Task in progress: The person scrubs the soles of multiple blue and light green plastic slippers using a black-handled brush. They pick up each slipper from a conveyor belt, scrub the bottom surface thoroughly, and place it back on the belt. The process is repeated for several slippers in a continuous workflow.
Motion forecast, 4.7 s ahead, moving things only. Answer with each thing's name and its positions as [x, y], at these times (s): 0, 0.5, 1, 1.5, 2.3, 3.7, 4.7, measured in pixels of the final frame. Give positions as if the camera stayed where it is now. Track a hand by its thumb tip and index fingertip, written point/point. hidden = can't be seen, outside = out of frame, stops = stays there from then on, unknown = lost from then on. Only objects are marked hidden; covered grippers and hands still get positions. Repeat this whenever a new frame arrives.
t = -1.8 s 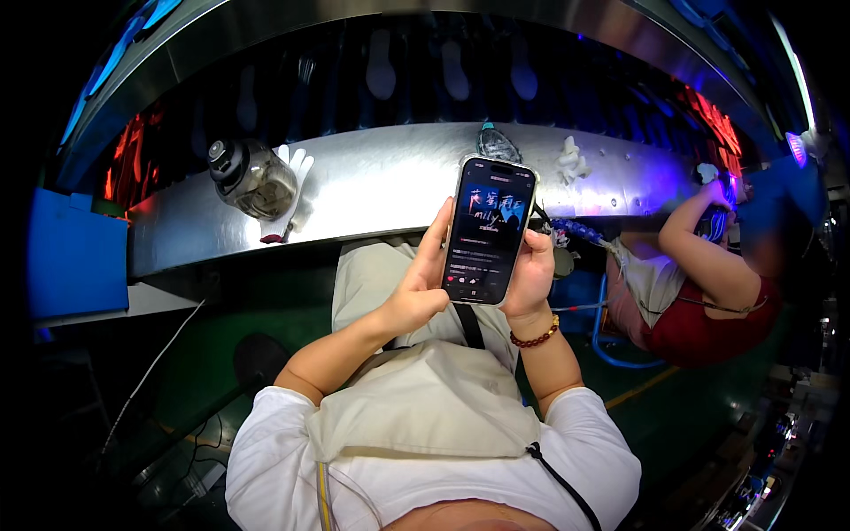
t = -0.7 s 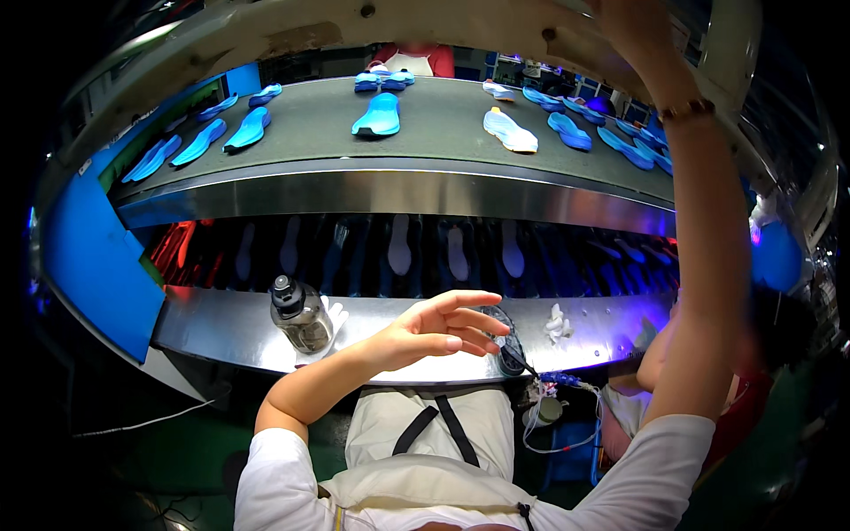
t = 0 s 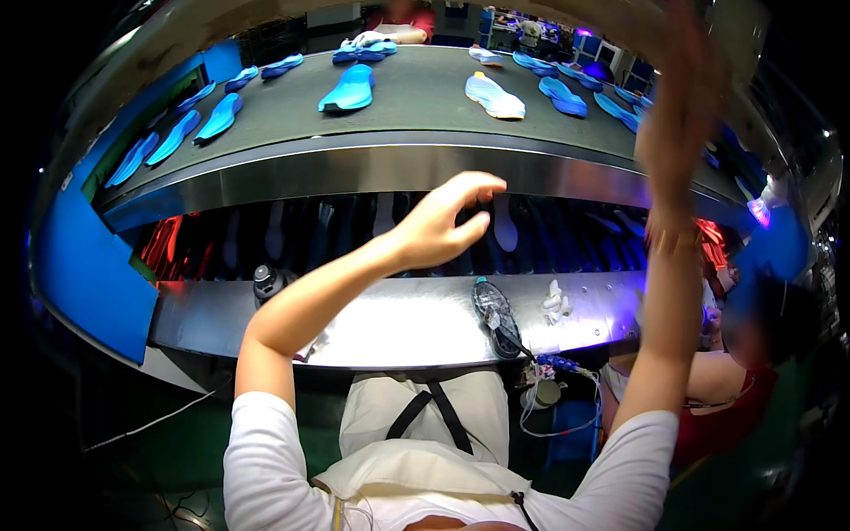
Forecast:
black-handled brush: [510, 337] [510, 337] [535, 327] [529, 302] [473, 313] [457, 354] [463, 343]
pale blue sole with orange tip: [494, 97] [507, 94] [520, 175] [413, 354] [441, 338] [424, 331] [418, 303]
left hand: [485, 222]/[502, 188] [538, 119]/[518, 100] [456, 208]/[469, 197] [382, 361]/[419, 361] [405, 327]/[464, 329] [390, 311]/[447, 313] [364, 290]/[432, 281]
right hand: [651, 48]/[669, 14] [551, 358]/[516, 376] [549, 334]/[537, 330] [524, 307]/[517, 300] [495, 330]/[491, 321] [463, 384]/[455, 371] [477, 371]/[474, 360]

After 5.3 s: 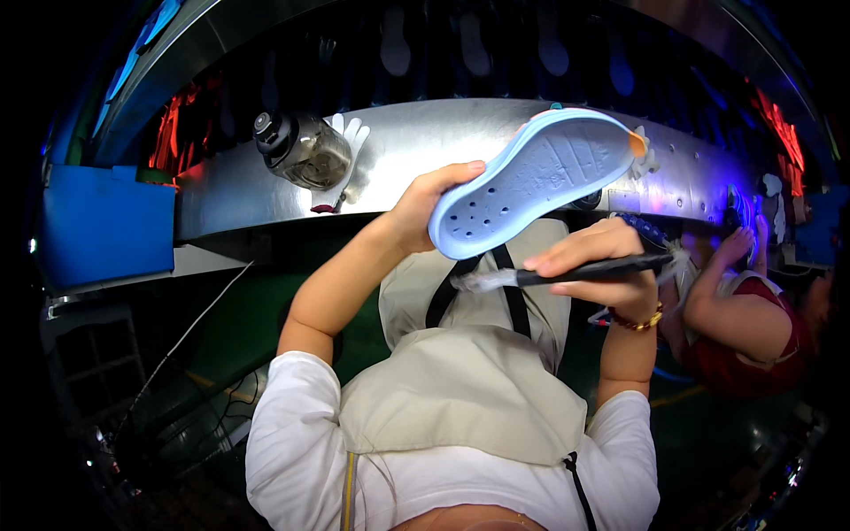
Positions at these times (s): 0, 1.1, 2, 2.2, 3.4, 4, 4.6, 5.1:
black-handled brush: [558, 273] [556, 218] [540, 261] [553, 257] [516, 324] [562, 305] [579, 254] [512, 188]
pale blue sole with orange tip: [537, 179] [464, 184] [449, 165] [446, 158] [492, 135] [496, 225] [467, 200] [475, 190]
left hand: [474, 162]/[512, 173] [410, 129]/[496, 144] [365, 118]/[472, 114] [362, 109]/[474, 107] [427, 113]/[487, 116] [478, 182]/[505, 201] [442, 174]/[461, 185] [471, 164]/[496, 169]
right hand: [558, 290]/[546, 271] [548, 224]/[545, 205] [527, 273]/[521, 253] [546, 270]/[541, 248] [505, 329]/[494, 316] [552, 311]/[532, 303] [569, 267]/[557, 247] [485, 187]/[488, 197]

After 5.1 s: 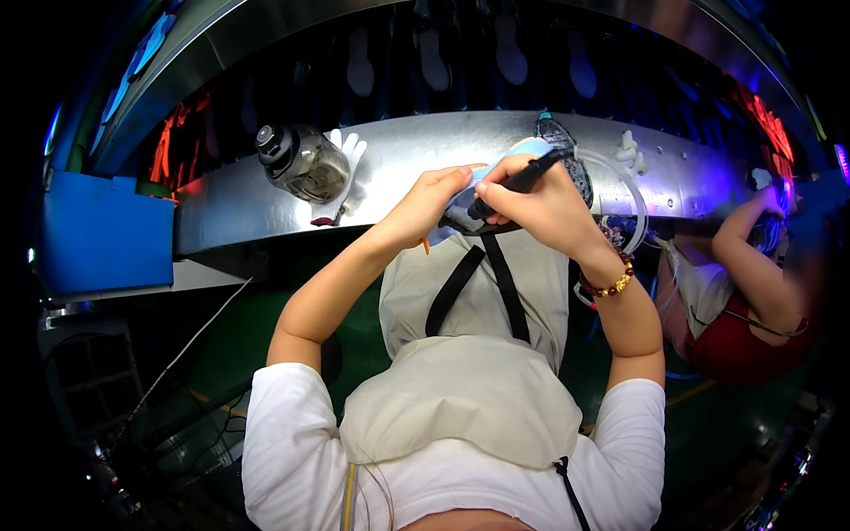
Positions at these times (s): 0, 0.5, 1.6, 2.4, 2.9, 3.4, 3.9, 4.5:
black-handled brush: [507, 189] [547, 141] [602, 174] [617, 202] [624, 186] [550, 173] [516, 266] [531, 204]
pale blue sole with orange tip: [471, 196] [466, 179] outside outside outside hidden hidden hidden
bright blue sole with black tip: hidden hidden outside outside outside [491, 210] [446, 184] [482, 198]
left hand: [468, 170]/[491, 175] [441, 160]/[469, 158] outside outside [403, 50]/[429, 30] [435, 176]/[517, 191] [393, 161]/[465, 162] [425, 158]/[516, 173]
right hand: [482, 188]/[485, 199] [536, 121]/[533, 134] [639, 188]/[611, 166] [619, 206]/[618, 192] [628, 187]/[625, 174] [544, 172]/[540, 158] [502, 272]/[495, 255] [521, 215]/[513, 194]

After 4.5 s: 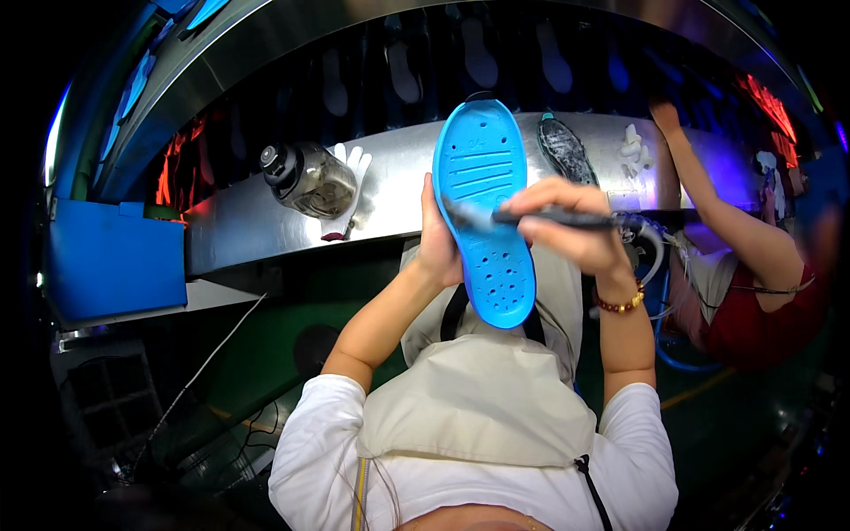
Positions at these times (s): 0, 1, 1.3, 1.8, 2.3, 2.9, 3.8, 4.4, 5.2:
black-handled brush: [534, 218] [547, 273] [538, 242] [561, 299] [569, 284] [552, 237] [542, 266] [522, 269] [530, 308]
bright blue sole with black tip: [485, 212] [422, 158] [490, 138] [533, 215] [502, 242] [461, 200] [437, 199] [479, 149] [493, 143]
left hand: [425, 175]/[517, 184] [339, 160]/[445, 127] [410, 169]/[487, 150] [473, 200]/[507, 209] [460, 204]/[489, 226] [398, 164]/[475, 158] [355, 167]/[439, 136] [421, 170]/[480, 150] [425, 147]/[480, 141]
right hand: [524, 229]/[515, 209] [539, 286]/[528, 270] [538, 249]/[527, 229] [550, 309]/[537, 297] [564, 296]/[550, 283] [554, 250]/[547, 228] [538, 280]/[528, 264] [527, 271]/[520, 249] [518, 310]/[508, 295]

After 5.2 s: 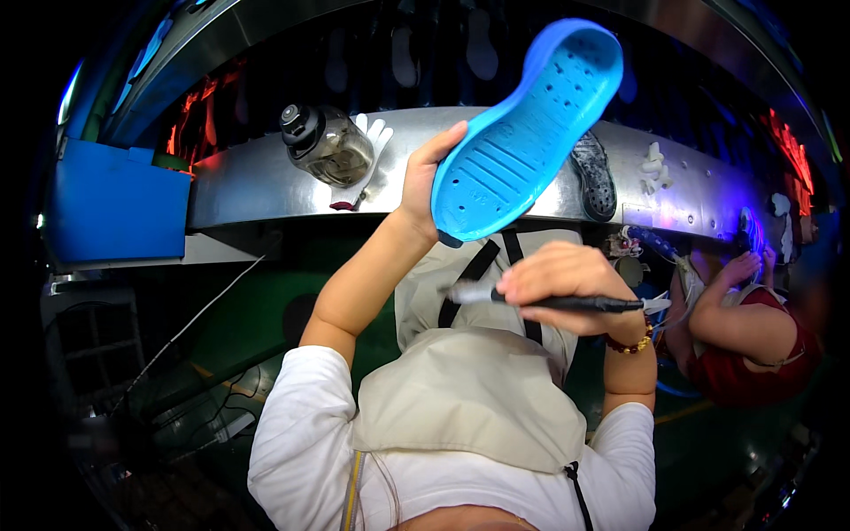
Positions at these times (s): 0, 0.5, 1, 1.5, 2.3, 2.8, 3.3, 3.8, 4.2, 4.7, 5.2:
black-handled brush: [545, 300] [562, 276] [598, 250] [547, 227] [559, 202] [522, 208] [616, 199] [633, 213] [640, 218] [647, 206] [578, 189]
bright blue sole with black tip: [527, 133] [526, 231] [498, 226] [526, 180] [508, 159] [497, 158] outside outside outside outside hidden
bright blue sole with black tip: hidden hidden hidden hidden hidden hidden hidden hidden hidden outside [516, 216]
left hand: [461, 124]/[516, 129] [504, 192]/[510, 217] [478, 194]/[482, 212] [472, 159]/[505, 173] [460, 158]/[493, 160] [463, 158]/[491, 160] outside unknown
right hand: [532, 301]/[525, 283] [561, 289]/[547, 273] [588, 268]/[576, 254] [545, 235]/[532, 219] [549, 199]/[548, 187] [514, 209]/[520, 189] [659, 205]/[628, 186] [632, 220]/[635, 202] [642, 223]/[642, 209] [650, 205]/[648, 191] [574, 190]/[569, 178]

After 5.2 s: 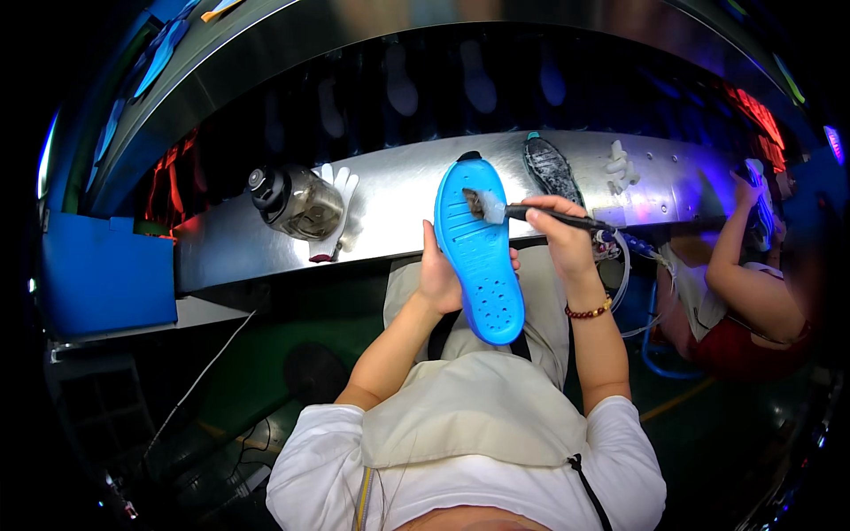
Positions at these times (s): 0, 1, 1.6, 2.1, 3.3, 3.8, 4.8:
black-handled brush: [534, 214] [527, 273] [542, 282] [531, 289] [565, 296] [559, 290] [517, 319]
bright blue sole with black tip: [478, 250] [464, 241] [415, 197] [410, 185] [491, 260] [461, 249] [430, 229]
left hand: [422, 222]/[503, 227] [398, 205]/[476, 196] [340, 200]/[432, 163] [327, 185]/[432, 152] [457, 235]/[481, 251] [389, 209]/[433, 221] [362, 194]/[443, 174]
right hand: [530, 215]/[524, 204] [515, 286]/[501, 268] [526, 300]/[513, 281] [523, 297]/[512, 280] [554, 309]/[539, 296] [545, 301]/[535, 284] [507, 320]/[495, 305]

